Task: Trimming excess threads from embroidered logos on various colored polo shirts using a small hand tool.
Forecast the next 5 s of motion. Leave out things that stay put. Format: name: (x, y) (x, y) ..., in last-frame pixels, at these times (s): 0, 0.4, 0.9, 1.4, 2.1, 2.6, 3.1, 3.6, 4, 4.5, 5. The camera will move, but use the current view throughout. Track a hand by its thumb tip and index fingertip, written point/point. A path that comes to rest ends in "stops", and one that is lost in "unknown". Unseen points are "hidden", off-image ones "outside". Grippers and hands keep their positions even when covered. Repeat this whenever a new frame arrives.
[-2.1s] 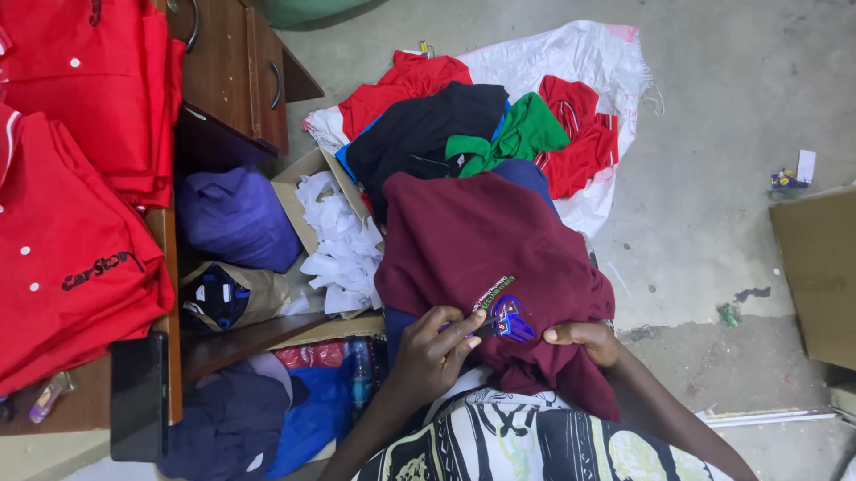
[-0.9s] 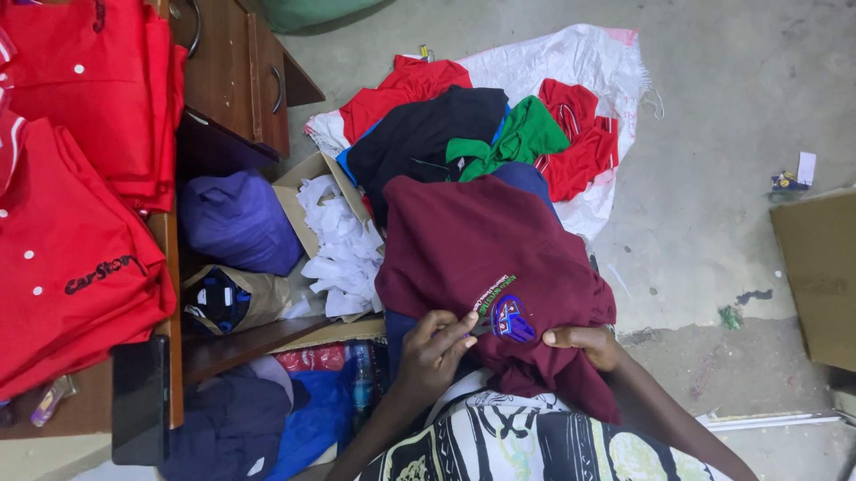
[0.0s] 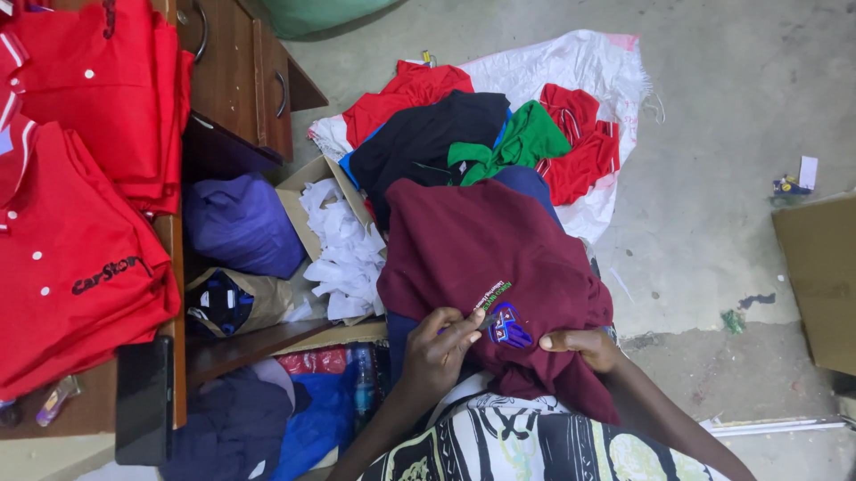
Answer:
left hand: (475, 332)/(480, 312) (478, 343)/(472, 312) (491, 339)/(477, 312) (490, 336)/(481, 313) (483, 349)/(477, 320) (484, 347)/(479, 318) (481, 341)/(479, 317) (473, 342)/(469, 314) stops
right hand: (549, 347)/(542, 344) (545, 341)/(538, 330) (536, 352)/(524, 339) (532, 354)/(524, 343) (545, 346)/(536, 337) (545, 349)/(536, 340) (545, 348)/(537, 342) (544, 346)/(537, 352) (544, 346)/(536, 350) (544, 346)/(536, 353) (549, 344)/(541, 348)

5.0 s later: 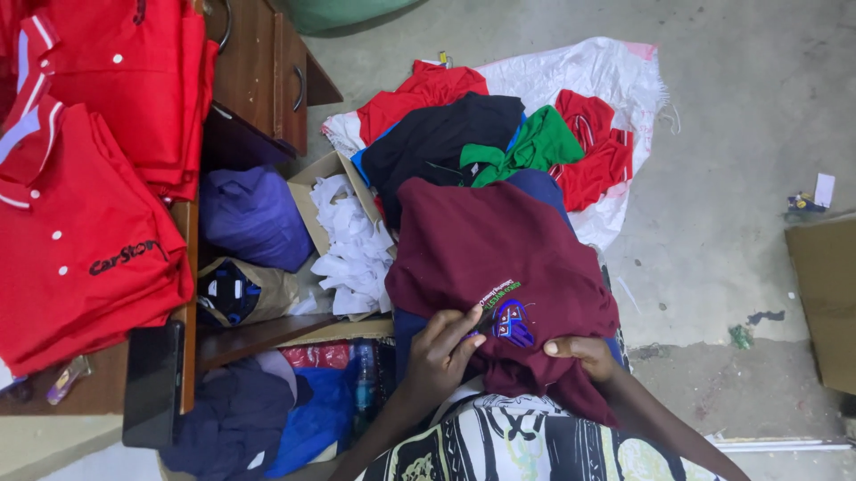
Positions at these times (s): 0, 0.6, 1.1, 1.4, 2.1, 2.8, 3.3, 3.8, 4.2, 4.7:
left hand: (482, 338)/(478, 309) (474, 335)/(485, 311) (474, 329)/(485, 311) (481, 327)/(488, 310) (477, 329)/(486, 304) (477, 329)/(486, 305) (472, 330)/(482, 307) (474, 330)/(482, 306) (469, 325)/(478, 309) (480, 327)/(480, 304)
right hand: (556, 348)/(547, 352) (555, 348)/(547, 351) (571, 348)/(557, 329) (565, 349)/(552, 329) (549, 343)/(552, 353) (549, 344)/(543, 348) (548, 347)/(542, 352) (545, 347)/(540, 358) (543, 349)/(536, 354) (542, 348)/(536, 344)

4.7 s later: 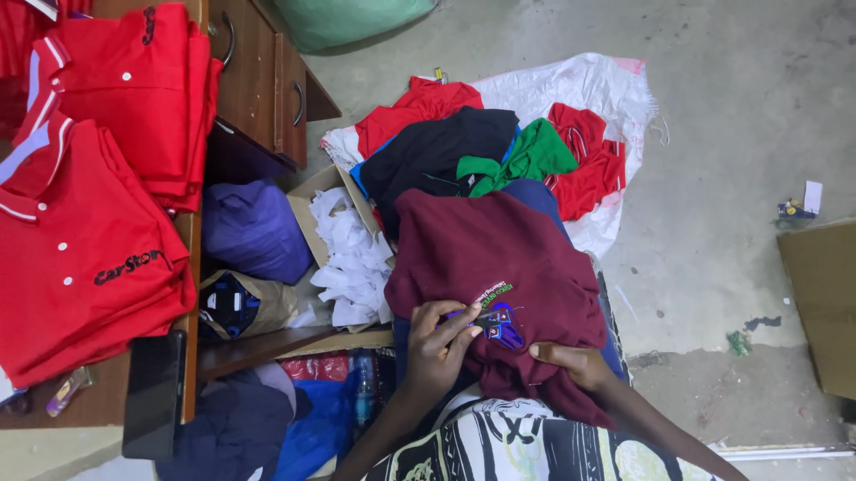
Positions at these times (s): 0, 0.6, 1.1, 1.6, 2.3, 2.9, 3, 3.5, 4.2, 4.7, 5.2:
purple thread snips: (472, 318) (470, 326) (490, 335) (490, 332) (448, 328) (446, 322) (403, 323) (467, 321) stops
left hand: (478, 330)/(479, 306) (473, 336)/(469, 311) (497, 346)/(484, 325) (499, 342)/(485, 324) (466, 329)/(456, 307) (471, 318)/(470, 292) (414, 301)/(399, 275) (477, 337)/(486, 306) (478, 331)/(491, 310) (484, 337)/(491, 324) (483, 335)/(491, 315)
right hand: (540, 352)/(534, 349) (540, 354)/(533, 347) (542, 360)/(530, 347) (540, 365)/(525, 347) (539, 356)/(530, 352) (539, 350)/(531, 348) (545, 347)/(542, 355) (550, 350)/(545, 347) (556, 352)/(545, 328) stops

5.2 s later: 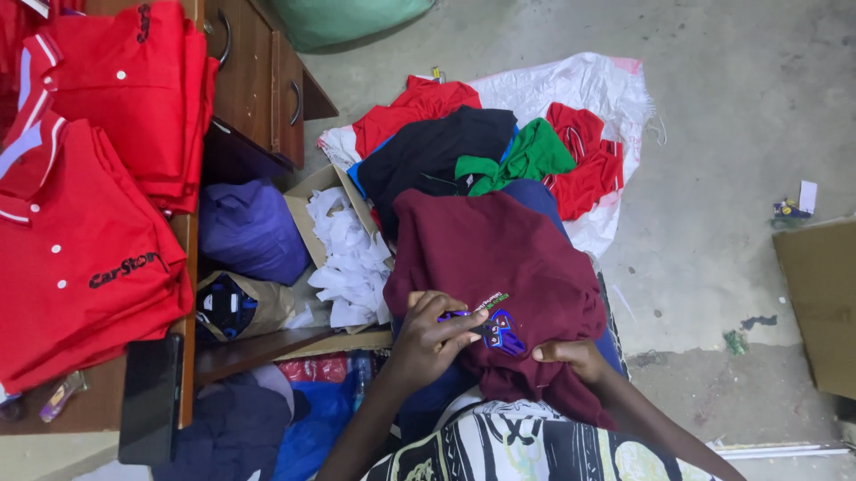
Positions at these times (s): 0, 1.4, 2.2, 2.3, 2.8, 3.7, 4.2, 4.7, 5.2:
purple thread snips: (467, 318) (477, 339) (468, 344) (469, 338) stops
right hand: (548, 358)/(540, 334) (536, 351)/(529, 349) (542, 353)/(532, 346) (549, 343)/(544, 343) (549, 336)/(549, 341) (550, 342)/(542, 339) (566, 335)/(556, 323) (564, 338)/(551, 326) (561, 342)/(549, 328)

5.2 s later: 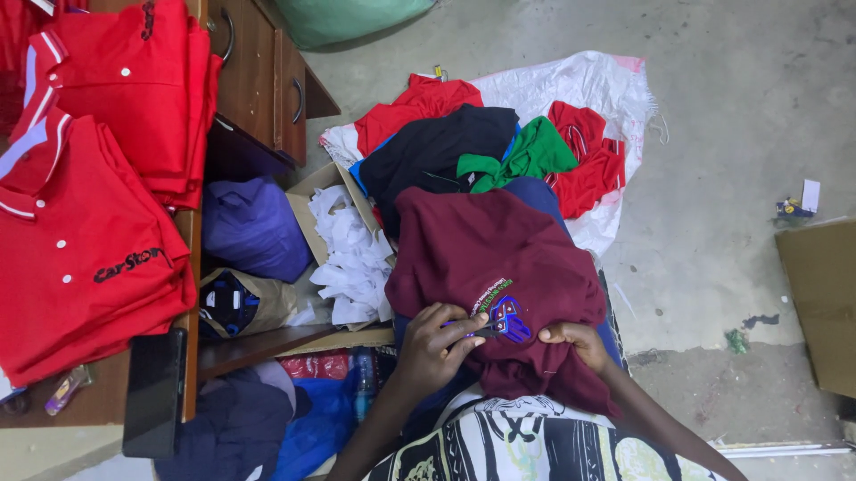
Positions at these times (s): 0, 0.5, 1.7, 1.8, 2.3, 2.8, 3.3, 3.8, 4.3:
purple thread snips: (476, 330) (463, 323) (487, 347) (490, 343) (491, 340) (490, 336) (492, 338) (499, 344) (506, 341)
left hand: (484, 339)/(488, 320) (471, 328)/(481, 316) (500, 348)/(490, 322) (501, 347)/(489, 321) (502, 347)/(489, 324) (498, 342)/(487, 323) (501, 346)/(488, 326) (510, 350)/(499, 326) (516, 348)/(501, 326)
right hand: (563, 340)/(551, 326) (561, 338)/(548, 325) (546, 344)/(540, 348) (543, 347)/(534, 344) (543, 349)/(534, 341) (543, 355)/(533, 343) stops

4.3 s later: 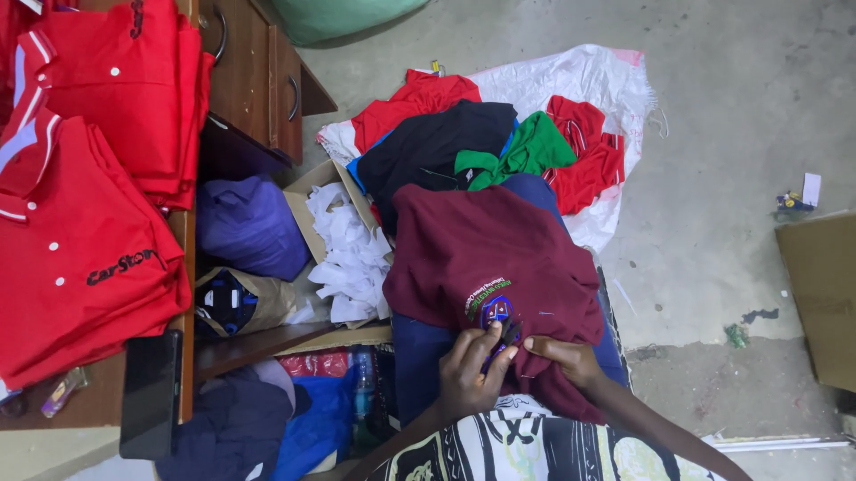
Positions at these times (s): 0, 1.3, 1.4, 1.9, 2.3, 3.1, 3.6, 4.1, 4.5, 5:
maroon embroidered garment: (492, 279) (498, 275) (512, 283) (507, 289) (508, 303) (504, 296) stops
purple thread snips: (503, 342) (481, 345) (465, 325) (408, 259) (471, 376) (465, 329) (486, 344) (489, 340) stops
left hand: (513, 349)/(498, 327) (467, 351)/(493, 349) (430, 275)/(432, 257) (431, 257)/(425, 255) (495, 374)/(499, 372) (483, 340)/(466, 304) (496, 356)/(490, 310) (491, 349)/(491, 318) (492, 344)/(493, 318) (487, 341)/(494, 317)
right hand: (537, 355)/(527, 343) (550, 345)/(550, 346) (556, 337)/(559, 337) (554, 330)/(544, 330) (575, 368)/(547, 333) (557, 350)/(544, 334) (555, 352)/(546, 346) (552, 353)/(542, 344) (551, 355)/(537, 341) (551, 354)/(535, 341)

